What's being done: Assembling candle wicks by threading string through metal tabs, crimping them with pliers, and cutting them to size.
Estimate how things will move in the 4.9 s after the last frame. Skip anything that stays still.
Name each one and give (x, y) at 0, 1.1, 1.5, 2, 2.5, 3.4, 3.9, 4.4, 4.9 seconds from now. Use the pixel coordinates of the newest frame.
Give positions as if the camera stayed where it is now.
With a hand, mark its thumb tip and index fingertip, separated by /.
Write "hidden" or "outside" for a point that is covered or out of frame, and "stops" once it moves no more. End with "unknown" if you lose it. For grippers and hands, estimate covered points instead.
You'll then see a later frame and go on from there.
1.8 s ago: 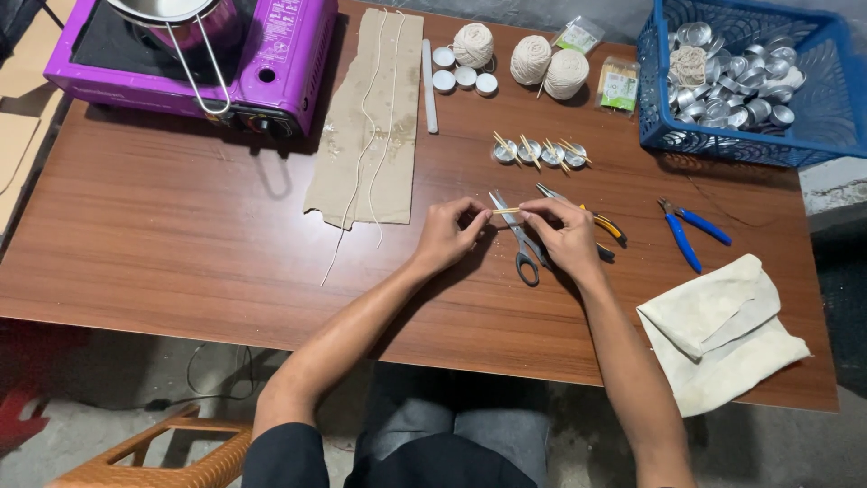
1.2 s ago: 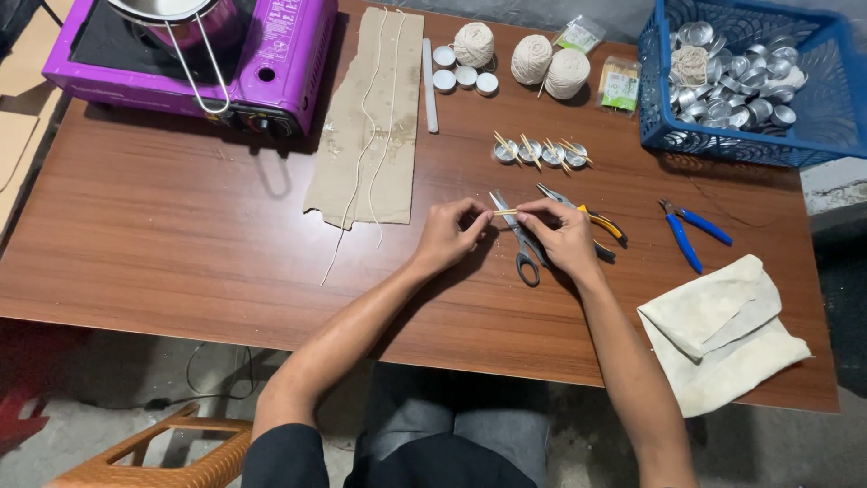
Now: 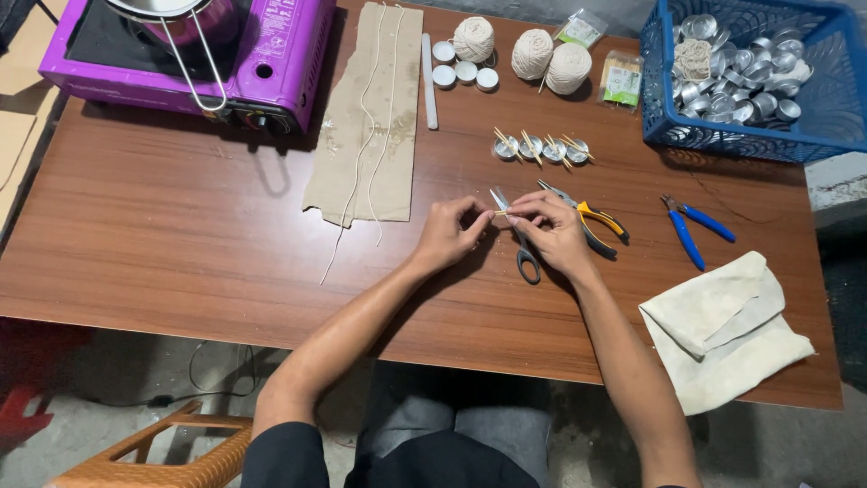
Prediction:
left hand: (492, 213)/(489, 216) (490, 215)/(491, 218) (502, 230)/(508, 222) (494, 223)/(501, 220) (502, 224)/(504, 219) (492, 227)/(501, 224) (495, 230)/(502, 228) (501, 229)/(507, 224) (497, 235)/(500, 234)

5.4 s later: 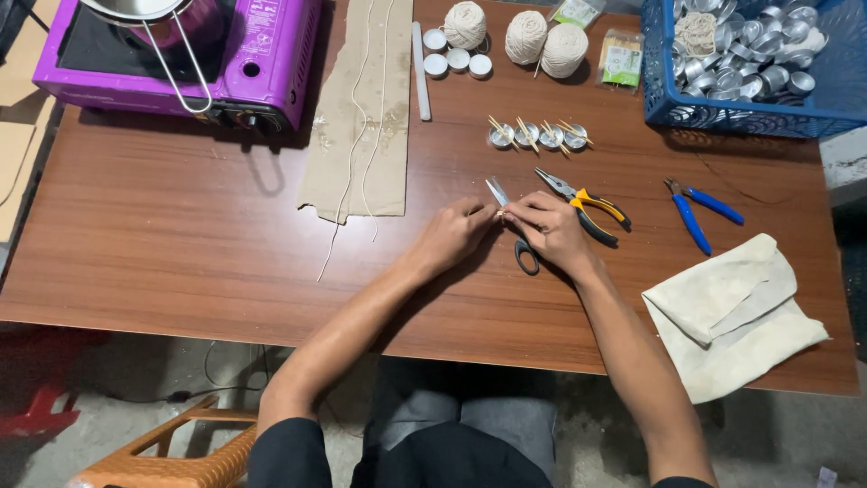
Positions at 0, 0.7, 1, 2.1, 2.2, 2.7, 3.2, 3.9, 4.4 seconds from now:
right hand: (505, 215)/(501, 208) (503, 217)/(495, 207) (503, 219)/(495, 211) (502, 220)/(496, 216) (501, 222)/(494, 214) (517, 204)/(516, 190) (682, 180)/(679, 173) (734, 179)/(727, 169) (720, 169)/(722, 169)

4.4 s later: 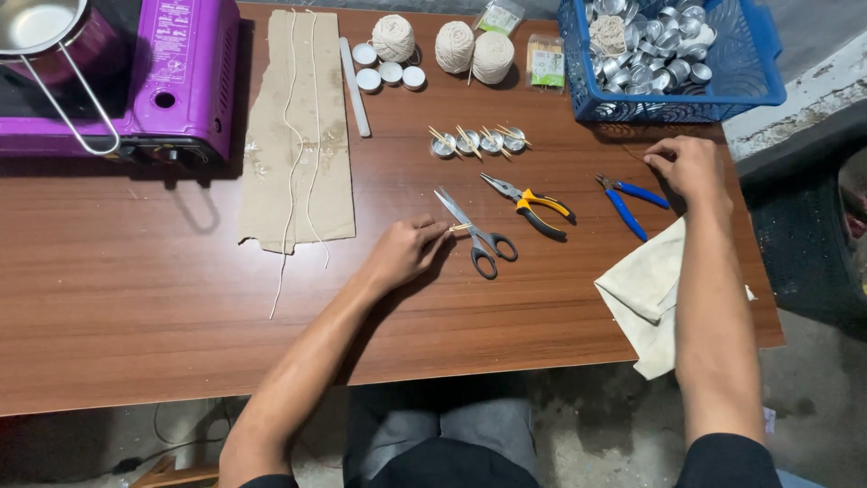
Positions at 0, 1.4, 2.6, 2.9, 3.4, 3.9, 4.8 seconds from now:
short piece of thin copper wire: (637, 155) (663, 142) hidden hidden hidden hidden hidden
right hand: (647, 156)/(648, 156) (675, 141)/(678, 144) (460, 224)/(446, 205) (459, 220)/(449, 207) (463, 219)/(452, 213) (459, 228)/(449, 205) (460, 224)/(453, 221)

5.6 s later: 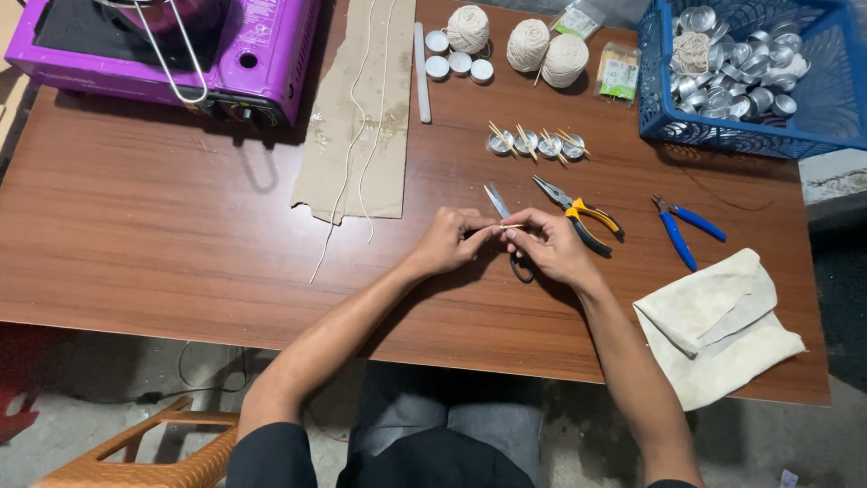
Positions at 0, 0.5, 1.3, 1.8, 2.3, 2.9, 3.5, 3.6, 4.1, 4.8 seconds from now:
right hand: (507, 233)/(500, 222) (502, 232)/(496, 226) (504, 231)/(501, 221) (505, 231)/(498, 222) (507, 231)/(498, 226) (505, 232)/(500, 231) (506, 228)/(503, 229) (505, 231)/(502, 229) (505, 231)/(499, 230) (509, 226)/(512, 205)

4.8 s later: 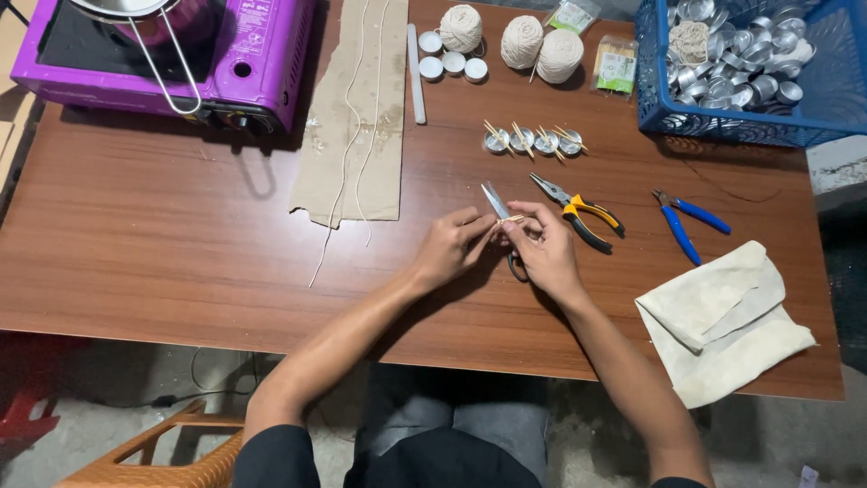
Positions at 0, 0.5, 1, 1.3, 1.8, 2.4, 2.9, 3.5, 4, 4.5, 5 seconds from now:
right hand: (506, 225)/(508, 203) (504, 229)/(502, 229) (507, 224)/(505, 226) (508, 220)/(506, 219) (509, 223)/(508, 231) (510, 218)/(509, 235) (509, 224)/(520, 238) (509, 223)/(511, 240) (507, 225)/(508, 238) (508, 230)/(505, 244) (580, 218)/(594, 208)

